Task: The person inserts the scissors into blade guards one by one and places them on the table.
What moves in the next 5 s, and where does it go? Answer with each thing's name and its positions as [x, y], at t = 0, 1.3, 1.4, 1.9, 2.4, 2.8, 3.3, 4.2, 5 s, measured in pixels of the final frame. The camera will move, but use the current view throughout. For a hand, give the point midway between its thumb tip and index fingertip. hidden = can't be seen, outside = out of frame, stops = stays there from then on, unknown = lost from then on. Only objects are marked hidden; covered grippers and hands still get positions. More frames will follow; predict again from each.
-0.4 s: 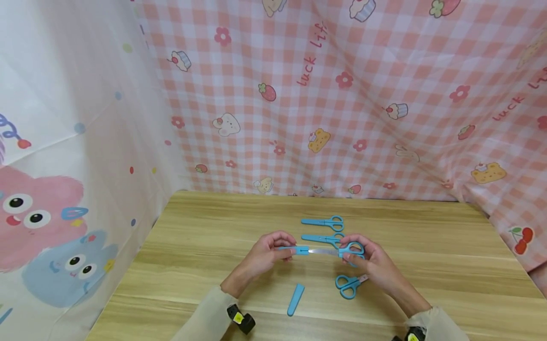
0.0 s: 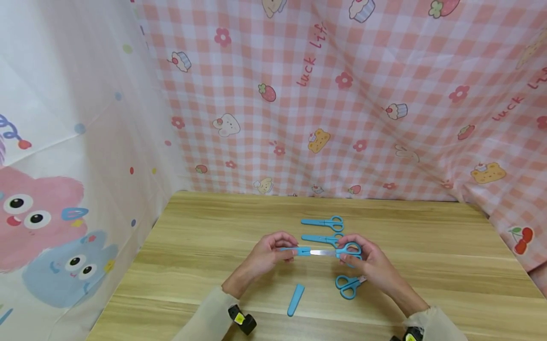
blue-handled scissors: [338, 253] [330, 255] [330, 255] [330, 255] [328, 255] [328, 255] [327, 256] [331, 256] [331, 258]
blue blade guard: [296, 251] [304, 253] [304, 253] [304, 254] [305, 255] [307, 256] [310, 254] [315, 254] [315, 256]
left hand: [295, 244] [302, 247] [302, 246] [303, 248] stops
right hand: [335, 246] [326, 248] [326, 248] [325, 248] [323, 249] [321, 250] [323, 248] [332, 246] [336, 248]

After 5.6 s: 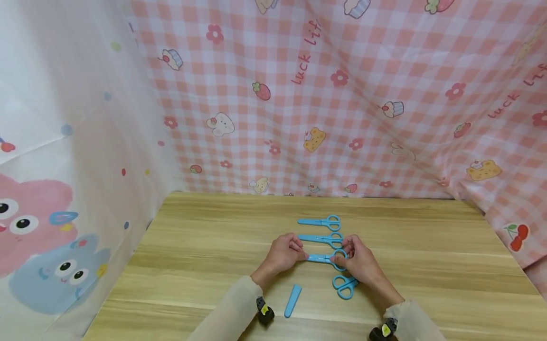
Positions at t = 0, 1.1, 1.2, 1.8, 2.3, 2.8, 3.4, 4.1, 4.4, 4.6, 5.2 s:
blue-handled scissors: [355, 282] [355, 282] [355, 282] [352, 285] [354, 283] [357, 286] [360, 290] [360, 290] [357, 284] [355, 279] [349, 269]
blue blade guard: [292, 301] [292, 301] [292, 301] [292, 301] [293, 301] [290, 294] [290, 292] [293, 286] [293, 281] [293, 276] [292, 270]
left hand: [302, 249] [294, 250] [293, 253] [294, 269] [296, 276] [295, 277] [295, 279] [298, 270] [298, 264] [298, 259] [297, 254]
right hand: [333, 247] [348, 247] [349, 251] [342, 268] [341, 276] [341, 280] [342, 279] [342, 266] [340, 260] [339, 254] [343, 245]

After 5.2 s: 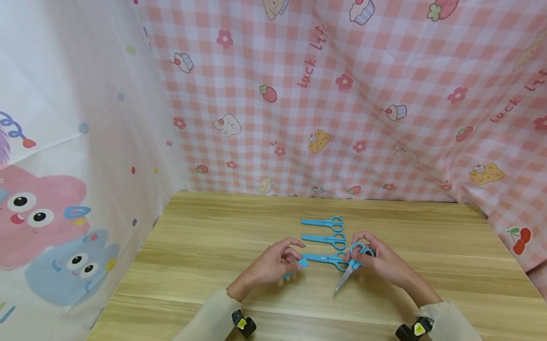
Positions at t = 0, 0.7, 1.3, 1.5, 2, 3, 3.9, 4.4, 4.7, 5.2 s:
blue-handled scissors: [353, 265] [348, 253] [347, 251] [346, 251] [345, 253] [339, 257] [332, 263] stops
blue blade guard: [296, 269] [297, 265] [298, 259] [300, 261] [301, 263] [304, 260] stops
right hand: [346, 245] [346, 238] [348, 236] [348, 236] [347, 239] [340, 243] [331, 252] stops

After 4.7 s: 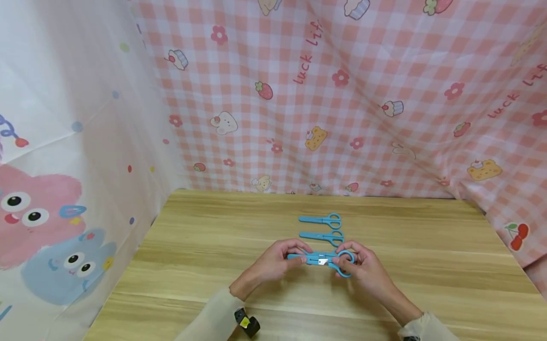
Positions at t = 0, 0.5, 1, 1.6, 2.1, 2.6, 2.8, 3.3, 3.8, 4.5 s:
left hand: [306, 252] [305, 252] [306, 251] [307, 252] [306, 252] [308, 253] [311, 253] [314, 254] stops

